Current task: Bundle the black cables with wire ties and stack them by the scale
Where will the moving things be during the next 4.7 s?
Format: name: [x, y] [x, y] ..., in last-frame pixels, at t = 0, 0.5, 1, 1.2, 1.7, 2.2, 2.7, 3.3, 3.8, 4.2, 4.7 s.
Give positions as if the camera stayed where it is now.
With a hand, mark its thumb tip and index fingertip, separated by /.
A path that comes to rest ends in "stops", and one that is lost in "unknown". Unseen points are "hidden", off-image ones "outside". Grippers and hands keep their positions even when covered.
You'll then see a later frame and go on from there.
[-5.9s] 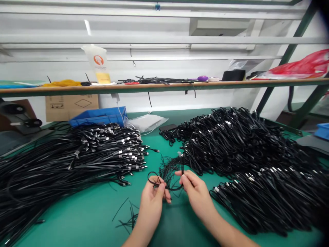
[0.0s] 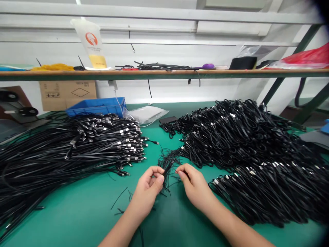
black USB cable: [165, 172] [170, 176] [168, 175] [168, 176] [171, 178] [169, 188] [173, 194] [172, 198] [173, 195] [178, 193] [169, 193]
thin black wire tie: [175, 172] [172, 178] [170, 180] [170, 181] [170, 183] hidden hidden [174, 191] [174, 191] [172, 189] [170, 187]
left hand: [165, 174]/[163, 173] [171, 177]/[169, 177] [169, 176]/[167, 176] [169, 176]/[167, 178] [171, 179]/[170, 182] [177, 187]/[170, 192] [176, 188]/[174, 195] [174, 191]/[173, 195] [177, 189]/[172, 190] [171, 195]/[178, 197] [172, 185]/[168, 185]
right hand: [180, 172]/[177, 176] [176, 178]/[173, 185] [174, 181]/[173, 187] [173, 182]/[173, 189] [177, 184]/[171, 186] [177, 183]/[169, 186] [180, 187]/[176, 196] [177, 191]/[175, 196] [181, 186]/[176, 190] [174, 190]/[179, 195] [181, 189]/[170, 189]

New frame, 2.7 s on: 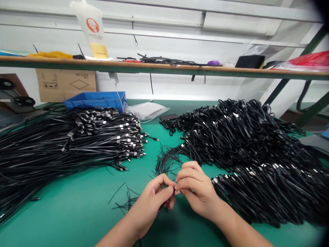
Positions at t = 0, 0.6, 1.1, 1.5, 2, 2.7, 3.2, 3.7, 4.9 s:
black USB cable: [173, 191] [172, 195] [173, 192] [178, 191] [169, 191] [176, 193] [170, 193] [169, 185] [172, 190]
left hand: [177, 185]/[174, 192] [174, 188]/[172, 192] [177, 186]/[172, 187] [171, 192]/[178, 195] [172, 182]/[167, 182] [170, 194]/[174, 194] [174, 185]/[168, 187] [170, 185]/[169, 188] [174, 187]/[169, 187]
right hand: [180, 184]/[176, 193] [177, 189]/[175, 193] [181, 183]/[176, 188] [175, 187]/[179, 193] [181, 187]/[170, 186] [174, 189]/[178, 198] [180, 189]/[172, 191] [172, 182]/[178, 193] [175, 185]/[177, 193]

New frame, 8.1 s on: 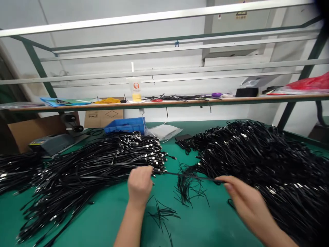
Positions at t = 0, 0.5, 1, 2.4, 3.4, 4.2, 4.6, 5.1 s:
black USB cable: [172, 174] [168, 183] [183, 184] [180, 181] [184, 178] [188, 182] [187, 182] [191, 187]
left hand: [149, 170]/[153, 172] [168, 167]/[169, 176] [182, 175]/[181, 182] [175, 169]/[173, 175] [180, 175]/[176, 179] [190, 179]/[185, 186] [192, 180]/[188, 184] [193, 183]/[190, 188]
right hand: [225, 185]/[216, 181] [197, 173]/[196, 175] [190, 193]/[185, 188] [189, 193]/[183, 189] [207, 170]/[204, 171] [197, 186]/[191, 184] [194, 187]/[188, 193] [195, 184]/[193, 189]

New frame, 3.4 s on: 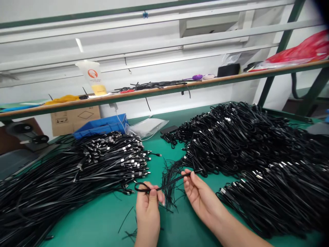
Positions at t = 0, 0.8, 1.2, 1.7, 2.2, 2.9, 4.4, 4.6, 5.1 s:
black USB cable: [162, 187] [167, 192] [165, 193] [170, 199] [171, 200] [174, 196] [156, 184] [168, 190] [171, 191]
left hand: [156, 185]/[153, 189] [167, 190]/[165, 196] [170, 191]/[168, 193] [171, 195]/[170, 198] [173, 200]/[172, 200] [170, 200]/[175, 190] [156, 186]/[157, 186] [169, 191]/[168, 190] [173, 192]/[171, 193]
right hand: [189, 171]/[187, 170] [177, 195]/[170, 194] [174, 197]/[167, 206] [173, 196]/[173, 200] [178, 203]/[185, 205] [183, 197]/[184, 209] [179, 194]/[175, 197] [179, 190]/[175, 191] [176, 196]/[174, 200]

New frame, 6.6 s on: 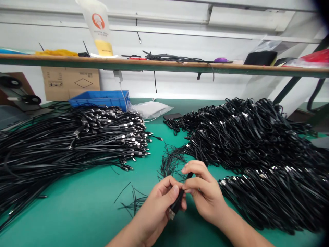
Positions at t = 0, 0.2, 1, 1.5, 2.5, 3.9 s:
black USB cable: [180, 194] [179, 200] [181, 193] [176, 187] [176, 191] [180, 198]
thin black wire tie: [182, 189] [182, 193] [181, 189] [181, 184] [177, 184] hidden
left hand: [183, 183]/[181, 194] [185, 189]/[181, 194] [184, 190]/[180, 187] [177, 185]/[177, 184] [181, 185]/[177, 186] [188, 199]/[183, 194]
right hand: [189, 184]/[184, 193] [185, 186]/[182, 195] [189, 189]/[182, 192] [182, 187]/[181, 186] [183, 189]/[178, 188] [177, 198]/[171, 172]

